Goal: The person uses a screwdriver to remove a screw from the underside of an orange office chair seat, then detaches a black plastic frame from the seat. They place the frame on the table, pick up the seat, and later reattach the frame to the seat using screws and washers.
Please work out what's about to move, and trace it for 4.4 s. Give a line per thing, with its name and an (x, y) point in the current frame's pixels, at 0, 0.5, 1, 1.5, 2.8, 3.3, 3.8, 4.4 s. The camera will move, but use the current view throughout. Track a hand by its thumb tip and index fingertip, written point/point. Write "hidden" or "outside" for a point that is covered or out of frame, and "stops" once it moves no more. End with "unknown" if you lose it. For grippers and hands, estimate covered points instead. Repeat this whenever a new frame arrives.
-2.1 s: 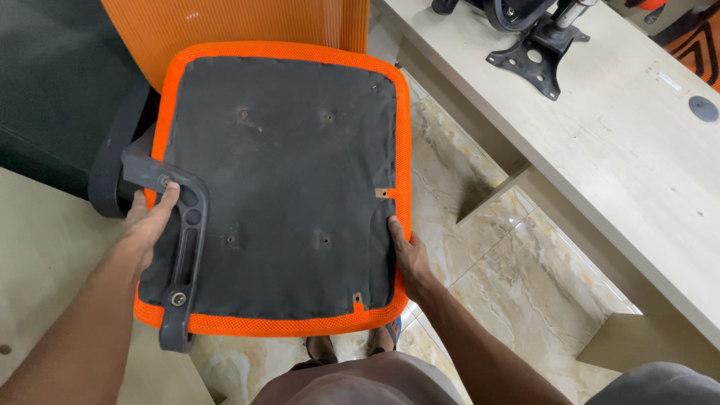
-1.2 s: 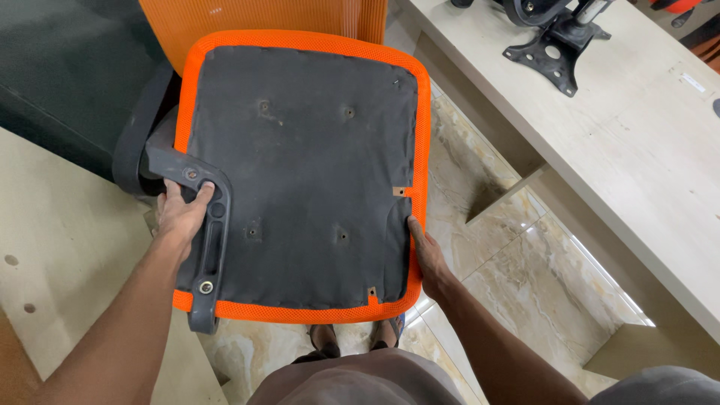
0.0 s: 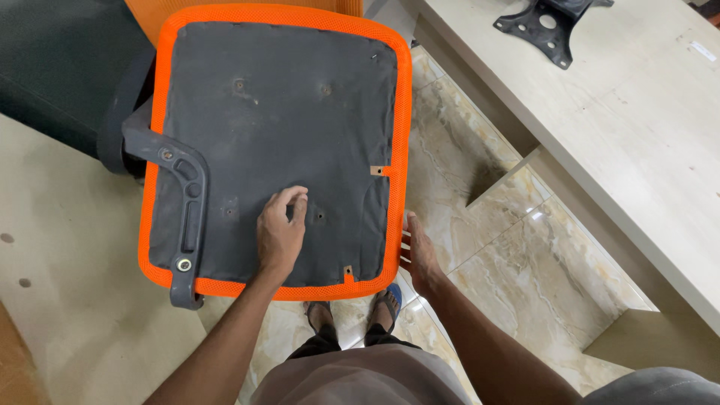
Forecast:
left hand: (303, 196)/(303, 189) (329, 223)/(329, 218) (413, 223)/(410, 218) (482, 202)/(482, 198) outside outside outside (514, 68)/(532, 74)
right hand: (414, 215)/(397, 226) (437, 217)/(418, 223) (499, 244)/(480, 245) (553, 247)/(541, 244) outside (562, 10)/(551, 25) outside outside

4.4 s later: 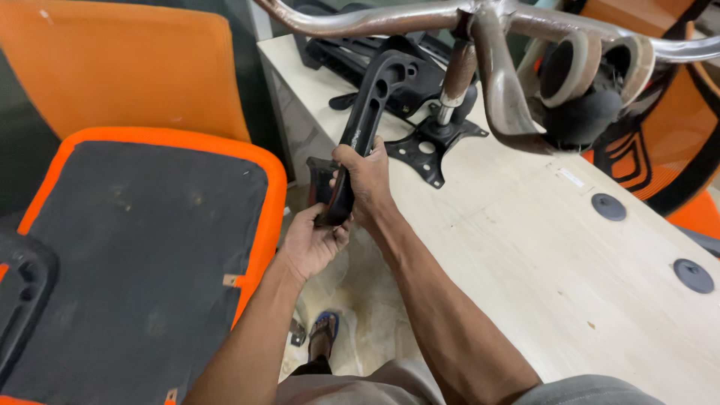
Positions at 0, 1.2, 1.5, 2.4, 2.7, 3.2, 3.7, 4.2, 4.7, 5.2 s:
orange-edged chair seat with black underside: (135, 276) (135, 276) (135, 276) (135, 276) (135, 276) (161, 278) (162, 281) (165, 273) (159, 271) (158, 270)
black plastic loop armrest frame: (366, 126) (296, 321) (292, 352) (266, 303) (265, 300) (262, 298) (262, 296) (263, 295) (266, 283) (272, 282)
left hand: (325, 203)/(343, 208) (247, 398)/outside outside (226, 390)/(220, 393) (222, 382)/(220, 387) (222, 375)/(205, 393) (217, 374)/(208, 387) (208, 372)/(216, 377) (217, 366)/(230, 371) (220, 366)/(231, 372)
right hand: (334, 151)/(352, 142) (276, 341)/(267, 355) (296, 317)/(287, 318) (255, 298)/(263, 296) (255, 304)/(259, 298) (242, 313)/(254, 298) (289, 318)/(304, 306) (243, 397)/(272, 379) (214, 404)/(255, 381) (229, 398)/(262, 388)

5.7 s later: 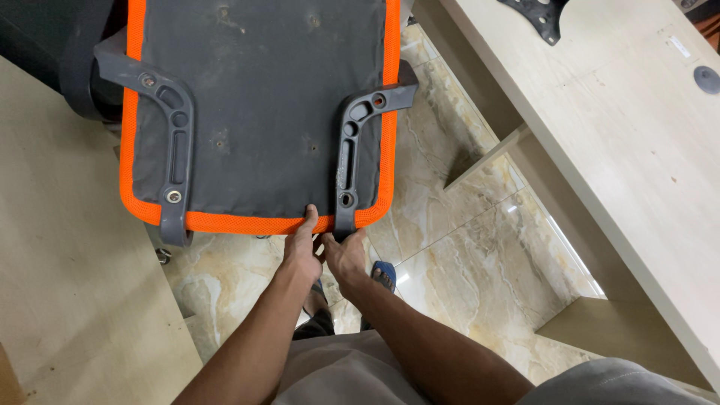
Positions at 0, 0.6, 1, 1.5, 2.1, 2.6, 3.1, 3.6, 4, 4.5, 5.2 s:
orange-edged chair seat with black underside: (263, 84) (269, 89) (263, 87) (282, 82) (302, 73) (304, 71) (299, 74) (297, 72) (299, 72) (299, 78) (304, 79)
black plastic loop armrest frame: (354, 133) (359, 138) (355, 138) (358, 134) (360, 126) (361, 125) (359, 125) (359, 123) (361, 125) (366, 133) (375, 137)
left hand: (311, 206)/(313, 214) (336, 214)/(333, 218) (340, 210)/(332, 215) (340, 206)/(331, 210) (345, 196)/(339, 205) (346, 193)/(337, 204) (344, 192)/(329, 204) (343, 191)/(332, 199) (340, 192)/(334, 200) (332, 194)/(324, 210) (329, 197)/(320, 214)
right hand: (324, 236)/(348, 234) (339, 223)/(355, 229) (340, 226)/(353, 224) (417, 122)/(426, 124) (431, 88)/(384, 115) (431, 88)/(386, 113) (428, 88)/(384, 113) (431, 92)/(389, 112) (431, 104)/(391, 119) (422, 134)/(392, 147) (409, 160)/(391, 171)

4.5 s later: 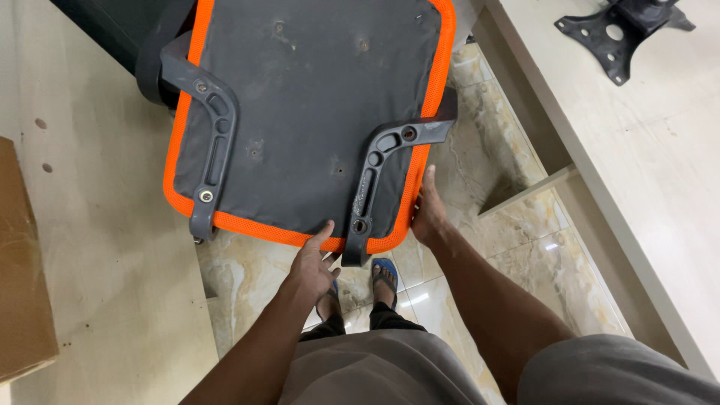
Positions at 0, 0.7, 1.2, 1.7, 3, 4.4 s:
orange-edged chair seat with black underside: (312, 101) (316, 103) (305, 89) (297, 83) (298, 95) (317, 95)
black plastic loop armrest frame: (377, 162) (386, 166) (376, 148) (365, 143) (364, 150) (374, 152)
left hand: (332, 223)/(326, 235) (329, 225)/(321, 238) (288, 204)/(274, 206) (269, 192)/(256, 198) (285, 202)/(293, 207) (319, 210)/(315, 207)
right hand: (436, 169)/(404, 177) (419, 195)/(401, 202) (405, 180)/(383, 187) (395, 174)/(376, 178) (405, 164)/(389, 172) (416, 136)/(402, 151)

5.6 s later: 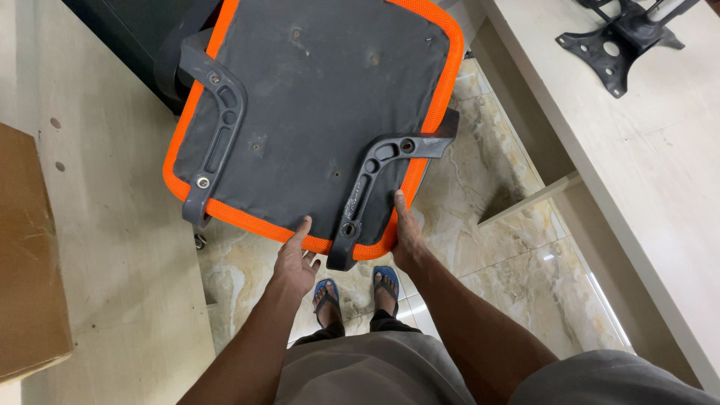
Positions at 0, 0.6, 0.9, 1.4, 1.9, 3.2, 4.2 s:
orange-edged chair seat with black underside: (315, 110) (313, 108) (312, 107) (320, 110) (325, 116) (280, 99) (302, 106)
left hand: (309, 219)/(305, 229) (311, 219)/(305, 230) (306, 217)/(304, 228) (282, 188)/(281, 201) (296, 209)/(301, 225) (162, 92)/(150, 126) (176, 91)/(169, 115)
right hand: (400, 193)/(383, 201) (399, 191)/(385, 198) (394, 192)/(381, 202) (396, 182)/(377, 190) (402, 188)/(385, 198) (404, 181)/(395, 189) (408, 187)/(398, 199)

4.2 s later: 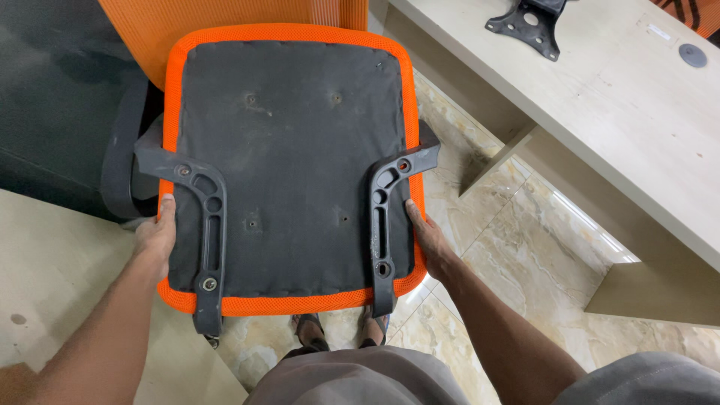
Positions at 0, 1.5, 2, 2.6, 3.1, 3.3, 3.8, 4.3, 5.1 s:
orange-edged chair seat with black underside: (292, 169) (296, 153) (289, 163) (305, 190) (312, 191) stops
black plastic loop armrest frame: (384, 202) (379, 195) (372, 205) (416, 245) (482, 291) (549, 297) (690, 280) (698, 252) outside
left hand: (167, 198)/(163, 220) (206, 163)/(174, 157) (338, 227)/(336, 225) (313, 306)/(320, 305) (392, 324)/(397, 330) (514, 368)/(482, 322) (672, 223)/(662, 246) (524, 187)/(536, 200) (623, 131)/(610, 144)
right hand: (411, 204)/(402, 215) (414, 196)/(417, 202) (346, 228)/(383, 215) (400, 245)/(430, 237) (489, 265)/(494, 273) (593, 267)/(572, 276) (702, 218)/(679, 202) (615, 343)/(620, 305) (710, 213)/(716, 203)

